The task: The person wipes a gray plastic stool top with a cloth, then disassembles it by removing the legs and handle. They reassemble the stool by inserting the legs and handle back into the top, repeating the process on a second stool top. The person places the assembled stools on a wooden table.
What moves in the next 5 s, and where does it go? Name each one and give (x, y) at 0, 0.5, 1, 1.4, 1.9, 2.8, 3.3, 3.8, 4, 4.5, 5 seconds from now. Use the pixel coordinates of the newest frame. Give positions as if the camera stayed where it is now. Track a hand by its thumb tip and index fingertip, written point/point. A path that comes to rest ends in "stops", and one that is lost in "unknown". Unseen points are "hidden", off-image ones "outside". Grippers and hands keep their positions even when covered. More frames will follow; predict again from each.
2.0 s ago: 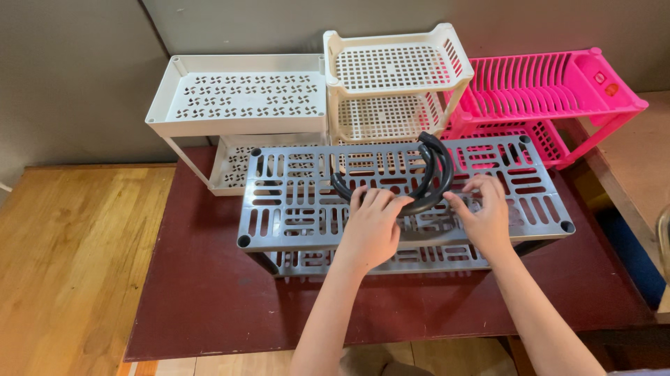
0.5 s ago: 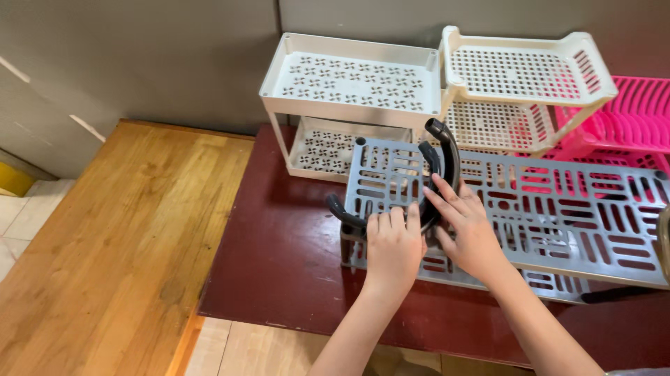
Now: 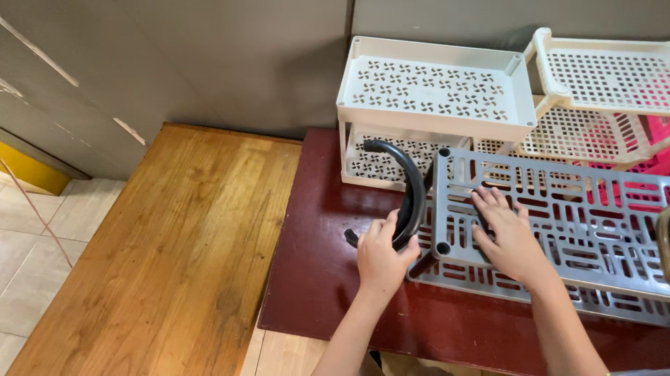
gray slotted plastic shelf: (565, 219) (565, 219) (565, 219) (565, 219) (584, 223) (571, 216) (566, 210) (572, 209) (592, 210) (587, 212) (469, 204)
black curved handle: (400, 225) (364, 263) (364, 255) (348, 257) stops
black curved handle: (417, 188) (382, 239) (386, 243) (372, 256) stops
left hand: (415, 239)/(400, 212) (380, 267)/(368, 251) (382, 266)/(370, 248) (430, 254)/(439, 248) (409, 243)/(418, 245) (399, 243)/(409, 233) (392, 243)/(404, 238) (399, 226)/(396, 214) (417, 230)/(413, 214) (396, 236)/(396, 223) (282, 270)/(287, 250)
right hand: (474, 228)/(474, 195) (473, 229)/(472, 195) (477, 228)/(477, 205) (527, 250)/(537, 221) outside outside outside outside outside outside outside

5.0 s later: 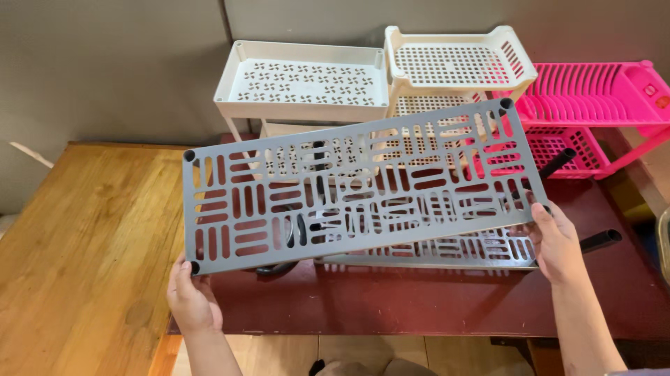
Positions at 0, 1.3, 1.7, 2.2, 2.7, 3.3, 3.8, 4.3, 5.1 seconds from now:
gray slotted plastic shelf: (358, 185) (101, 290) (105, 309) (108, 306) (103, 331) (103, 324) (70, 325) stops
left hand: (183, 265)/(190, 247) outside outside outside outside outside (46, 352)/(37, 365) (272, 264)/(254, 236) (308, 249)/(308, 234)
right hand: (538, 205)/(523, 196) (251, 187)/(274, 212) (229, 185)/(263, 193) (203, 204)/(228, 206) (208, 248)/(208, 244) (200, 278)/(196, 256) (208, 274)/(197, 258) (332, 297)/(326, 285) (367, 292)/(360, 248)

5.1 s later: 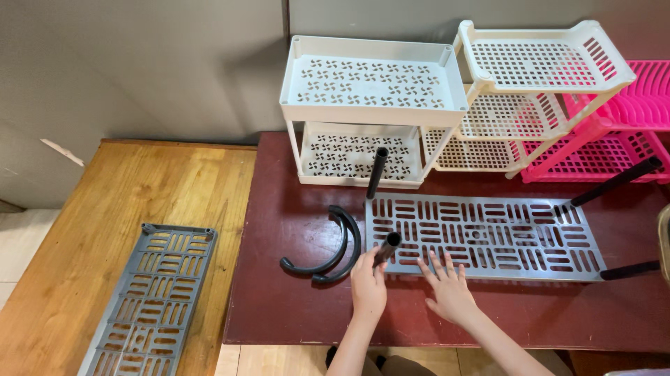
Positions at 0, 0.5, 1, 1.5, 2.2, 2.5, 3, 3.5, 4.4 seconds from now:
black tube leg: (385, 251) (333, 232) (188, 287) (177, 308) (184, 292) stops
black tube leg: (376, 173) (376, 173) (376, 173) (376, 173) (376, 173) (336, 175) (330, 166) (265, 209) (168, 294)
left hand: (381, 263)/(379, 247) (336, 257)/(328, 244) (204, 308)/(189, 304) (206, 287)/(196, 279) (334, 215)/(319, 194) (343, 196)/(336, 188) (345, 189)/(336, 187) (278, 242)/(269, 231) (213, 304)/(203, 289)
right hand: (428, 301)/(420, 258) (406, 307)/(398, 269) (377, 283)/(397, 279) (379, 281)/(394, 271) (380, 256)/(390, 226) (383, 259)/(390, 229) (386, 257)/(393, 227) (350, 260)/(351, 236) (254, 311)/(241, 296)

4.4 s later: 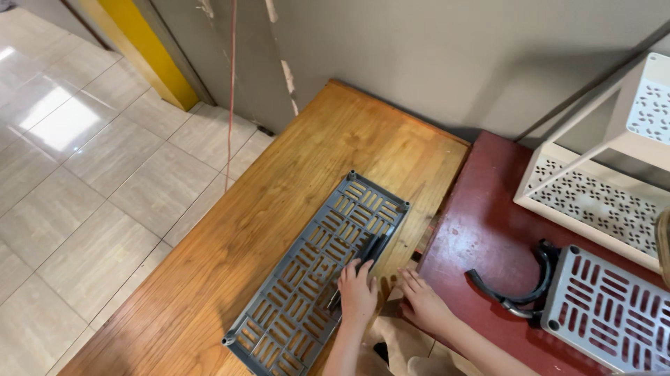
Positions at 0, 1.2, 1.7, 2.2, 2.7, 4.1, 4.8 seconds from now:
left hand: (374, 280)/(370, 261) outside outside outside (668, 375)/outside (668, 372)/outside (665, 369)/outside
right hand: (404, 306)/(397, 285) outside outside outside outside outside outside/(664, 323)

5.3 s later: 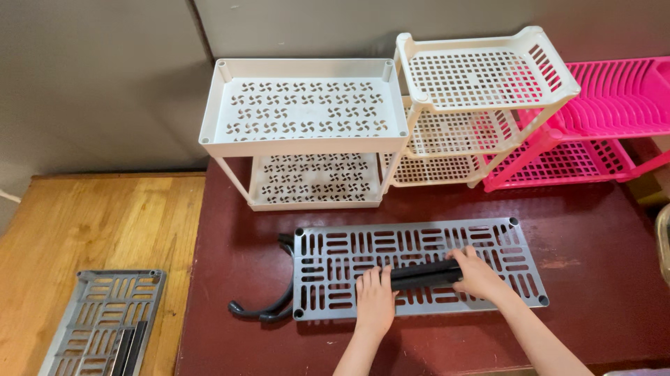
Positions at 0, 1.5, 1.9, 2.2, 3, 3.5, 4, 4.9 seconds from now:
black curved handle: (277, 304) (277, 304) (277, 304) (277, 304) (277, 304) (249, 320) (235, 322) outside
black curved handle: (288, 309) (288, 309) (288, 309) (288, 309) (288, 309) (288, 309) (254, 260) (125, 287)
black tube leg: (419, 280) (118, 371) (106, 375) stops
black tube leg: (419, 269) (105, 370) (94, 375) stops
left hand: (396, 292)/(387, 265) outside outside outside/(135, 372) (259, 353)/(248, 324) (246, 347)/(251, 334) (251, 346)/(248, 336) outside
right hand: (459, 288)/(450, 257) (180, 321)/(169, 301) (198, 310)/(188, 293) (254, 295)/(243, 271) (286, 323)/(268, 321) (282, 317)/(262, 302) (290, 298)/(268, 274) (210, 300)/(198, 295)

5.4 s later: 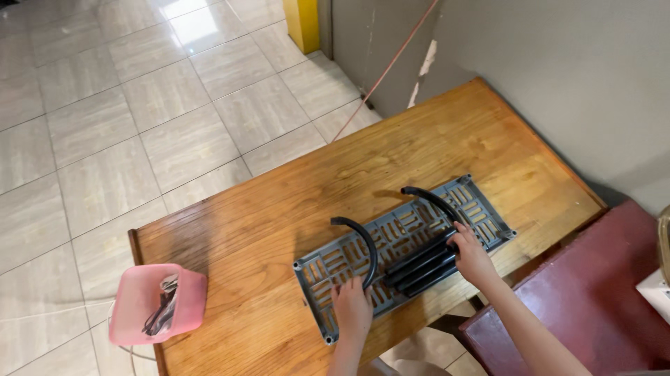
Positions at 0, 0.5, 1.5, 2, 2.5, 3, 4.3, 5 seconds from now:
left hand: (368, 287)/(364, 283) (342, 300)/(351, 287) (518, 346)/(531, 330) outside outside/(615, 375) outside/(631, 367) outside (531, 360)/(527, 356)
right hand: (460, 252)/(452, 242) (473, 252)/(466, 237) (592, 361)/(624, 341) outside outside outside outside outside

